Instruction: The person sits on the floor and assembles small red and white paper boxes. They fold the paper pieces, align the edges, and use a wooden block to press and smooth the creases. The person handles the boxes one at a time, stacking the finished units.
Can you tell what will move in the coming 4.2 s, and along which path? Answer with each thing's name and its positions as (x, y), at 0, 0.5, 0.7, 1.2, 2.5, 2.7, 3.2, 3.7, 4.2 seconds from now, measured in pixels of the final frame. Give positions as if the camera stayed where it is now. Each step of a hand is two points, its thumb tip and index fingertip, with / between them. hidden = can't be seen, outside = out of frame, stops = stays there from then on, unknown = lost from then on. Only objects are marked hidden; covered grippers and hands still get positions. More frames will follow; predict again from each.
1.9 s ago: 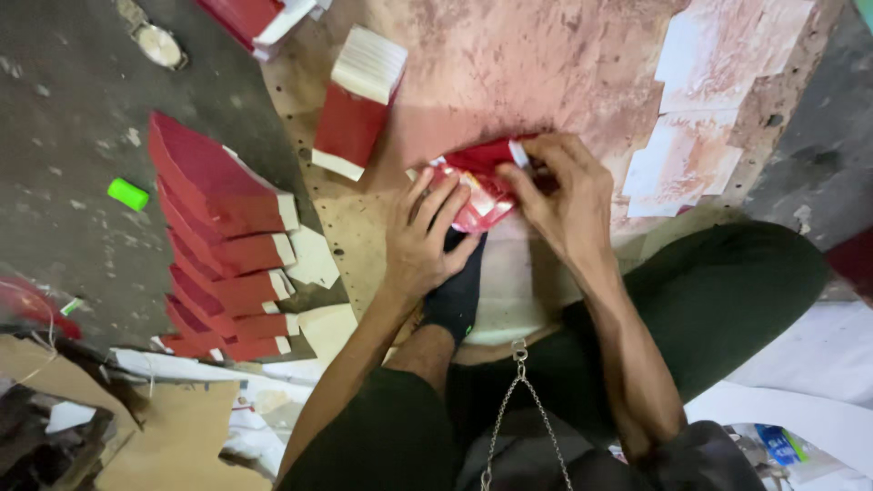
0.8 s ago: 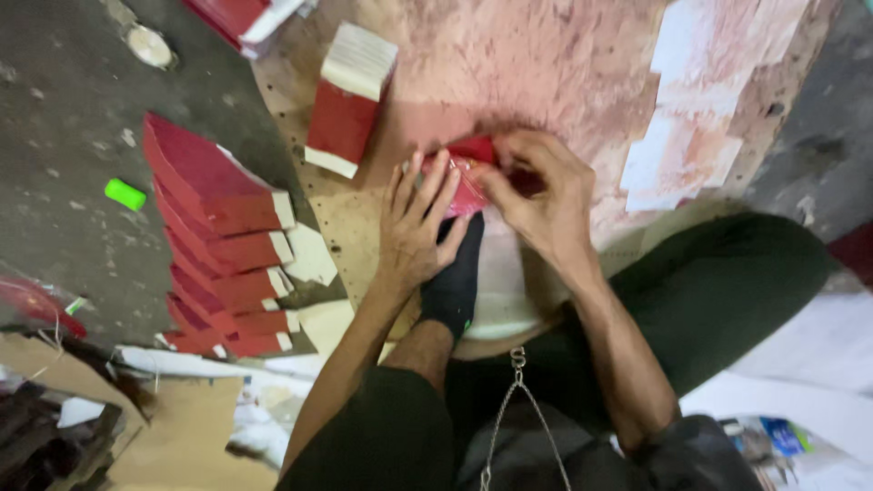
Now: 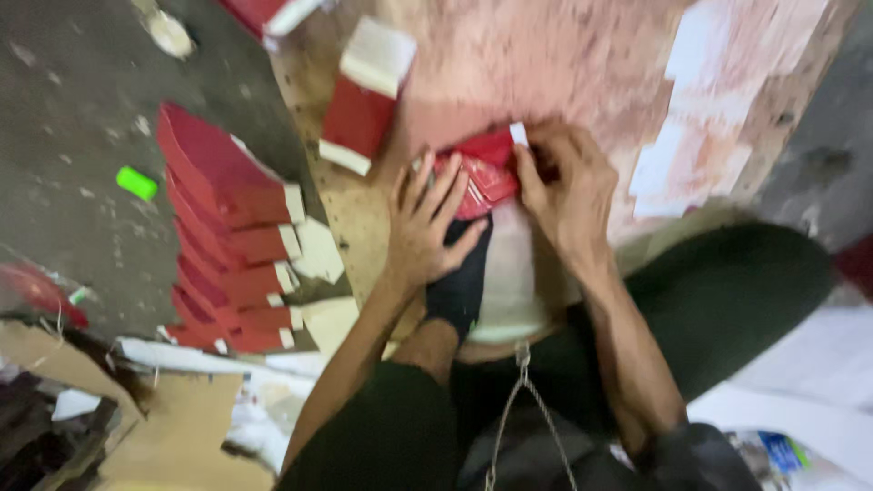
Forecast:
stack of red paper box blanks: (480, 170) (486, 169) (481, 172) (482, 158) (480, 148) (477, 144) (479, 150) (478, 163) (482, 154)
left hand: (483, 218)/(463, 168) (483, 214)/(461, 165) (485, 213)/(464, 162) (485, 210)/(463, 163) (481, 204)/(455, 160) (481, 207)/(456, 157) (477, 205)/(452, 158) (471, 205)/(451, 160) (462, 198)/(448, 164)
right hand: (502, 157)/(520, 137) (505, 146)/(516, 122) (502, 152)/(515, 125) (503, 148)/(516, 125) (481, 164)/(501, 133) (486, 156)/(508, 123) stops

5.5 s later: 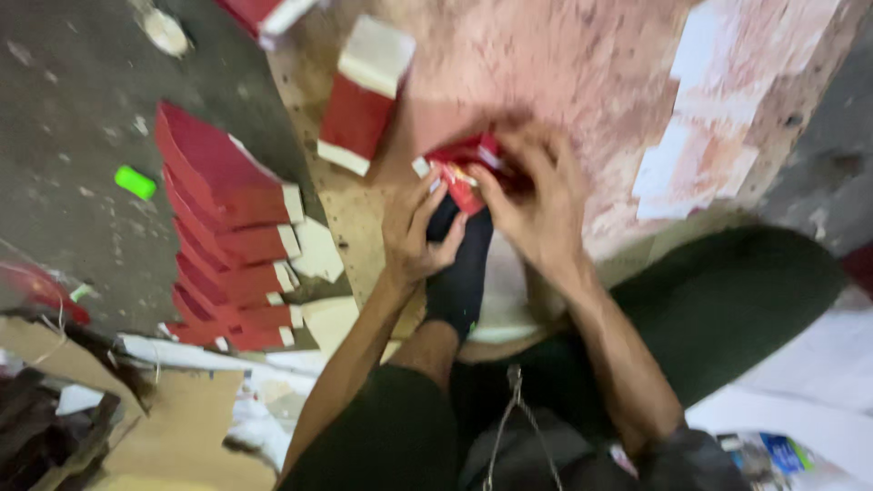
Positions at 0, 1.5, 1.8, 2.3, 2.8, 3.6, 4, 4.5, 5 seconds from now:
stack of red paper box blanks: (471, 166) (513, 139) (518, 138) (498, 156) (505, 148) (497, 133) stops
stack of red paper box blanks with white flaps: (363, 97) (363, 97) (363, 97) (347, 89) (389, 127) (472, 216) (489, 160) (489, 174) (485, 177)
left hand: (462, 208)/(443, 175) (507, 214)/(511, 140) (522, 216)/(531, 156) (364, 92)/(318, 62) (406, 134)/(373, 109) (463, 203)/(471, 172) (452, 157)/(463, 128) (454, 214)/(477, 185) (475, 222)/(473, 179)
right hand: (471, 170)/(500, 125) (540, 153)/(554, 118) (557, 156)/(567, 123) (558, 151)/(591, 115) (486, 183)/(500, 149) (486, 199)/(496, 198) (544, 189)/(573, 174) (533, 167)/(548, 149) (522, 163)/(535, 145)

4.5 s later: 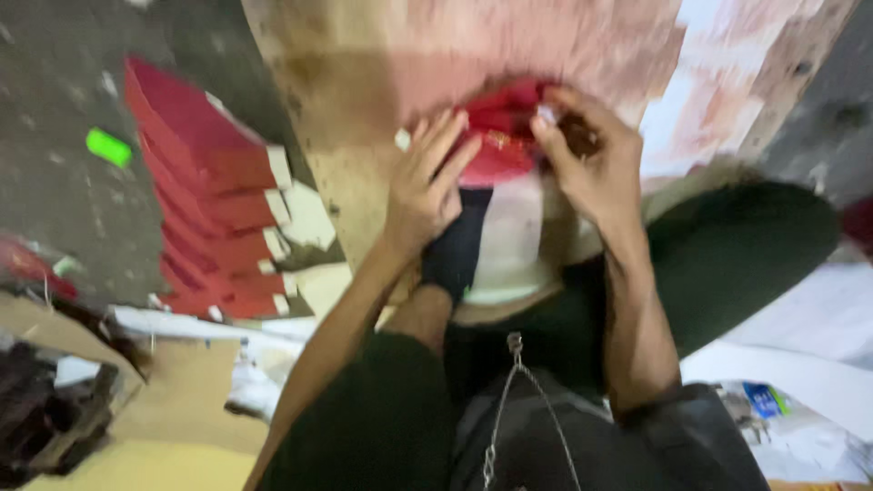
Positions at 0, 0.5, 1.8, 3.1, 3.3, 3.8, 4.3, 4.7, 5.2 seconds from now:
stack of red paper box blanks with white flaps: (494, 142) (491, 149) (480, 174) (483, 158) (485, 156) (474, 158) (475, 144) (476, 147) (480, 154)
left hand: (455, 190)/(478, 158) (476, 199)/(475, 153) (481, 192)/(473, 145) (481, 196)/(466, 147) (481, 197)/(465, 150) (481, 200)/(464, 152) (478, 198)/(466, 151) stops
right hand: (538, 139)/(553, 119) (526, 135)/(540, 115) (505, 147)/(526, 133) (504, 133)/(523, 110) (505, 131)/(520, 109) (506, 141)/(519, 110) (507, 137)/(523, 108) (500, 139)/(515, 112) (508, 137)/(518, 107)

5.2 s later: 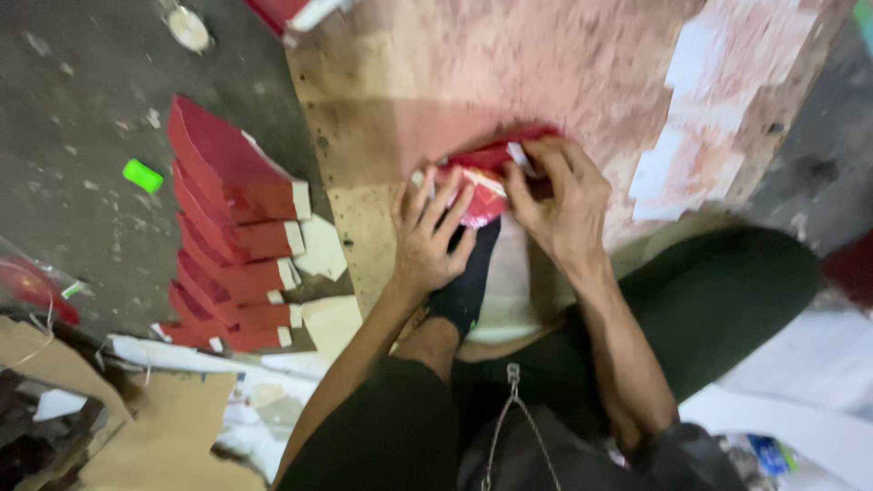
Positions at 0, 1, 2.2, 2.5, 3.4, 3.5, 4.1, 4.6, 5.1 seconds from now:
stack of red paper box blanks: (516, 139) (516, 139) (516, 139) (516, 139) (516, 139) (516, 139) (541, 123) (540, 140) (493, 230)
stack of red paper box blanks with white flaps: (480, 185) (465, 181) (471, 174) (462, 181) (464, 182) (465, 184) (472, 140) hidden hidden
left hand: (472, 225)/(465, 184) (470, 224)/(456, 182) (467, 220)/(452, 180) (467, 219)/(448, 179) (466, 216)/(449, 177) (465, 215)/(448, 176) (465, 190)/(453, 151) (467, 177)/(452, 137) (453, 227)/(445, 206)
right hand: (509, 172)/(518, 146) (492, 176)/(501, 151) (478, 173)/(490, 148) (485, 172)/(491, 149) (476, 172)/(490, 150) (478, 170)/(486, 148) (478, 155)/(494, 117) (487, 140)/(508, 95) (475, 219)/(486, 203)

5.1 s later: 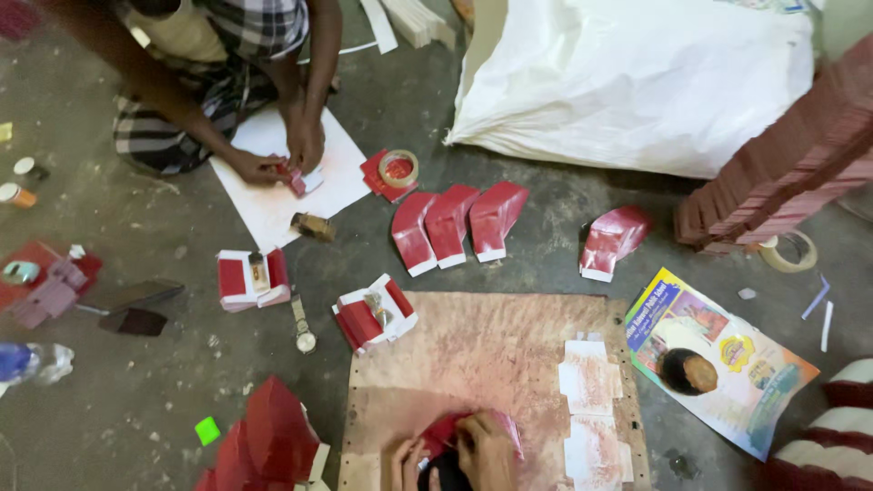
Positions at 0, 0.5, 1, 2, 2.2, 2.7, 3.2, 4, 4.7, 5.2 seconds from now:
stack of red paper box blanks: (461, 431) (468, 382) (443, 378) (480, 397) (473, 345) (458, 349) (464, 381) (481, 381) (498, 326) (478, 368)
left hand: (432, 451)/(424, 429) (471, 452)/(468, 401) (445, 381)/(440, 345) (479, 415)/(476, 376) (462, 396)/(472, 338) (481, 408)/(445, 351) (453, 374)/(455, 358) (478, 404)/(463, 382) (455, 343)/(452, 325) (469, 378)/(474, 360)
right hand: (450, 437)/(457, 420) (478, 409)/(486, 387) (465, 380)/(480, 354) (534, 370)/(554, 346) (459, 445)/(483, 376) (502, 381)/(507, 325) (462, 410)/(490, 348) (520, 365)/(499, 368) (413, 426)/(467, 354) (492, 372)/(508, 332)

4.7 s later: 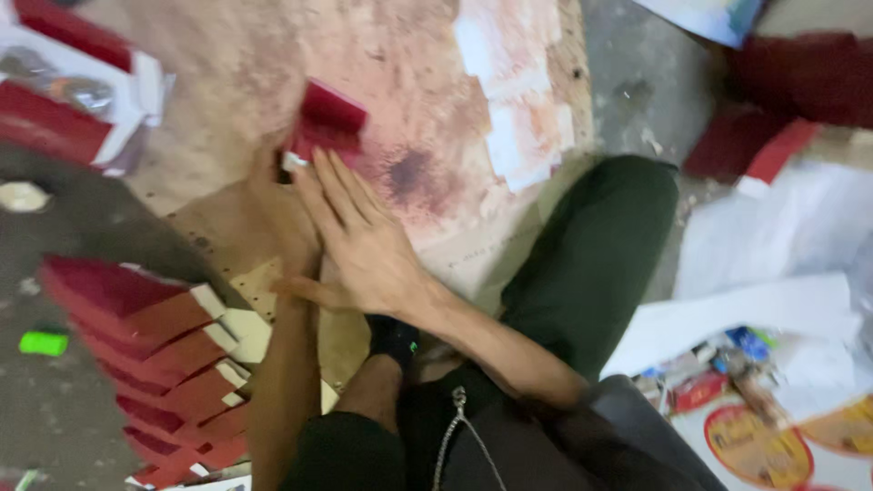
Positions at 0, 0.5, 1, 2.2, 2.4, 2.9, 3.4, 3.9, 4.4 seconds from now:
stack of red paper box blanks: (327, 125) (344, 189) (356, 158) outside outside hidden hidden hidden hidden
stack of creased red paper box blanks: hidden hidden hidden outside outside outside (367, 192) (396, 224) (383, 246)
left hand: (309, 161)/(297, 136) (346, 199)/(346, 172) (338, 188)/(348, 173) outside outside outside (356, 213)/(343, 163) (383, 243)/(381, 211) (391, 250)/(393, 213)
right hand: (292, 286)/(317, 177) (362, 187)/(360, 124) (356, 160)/(356, 101) unknown

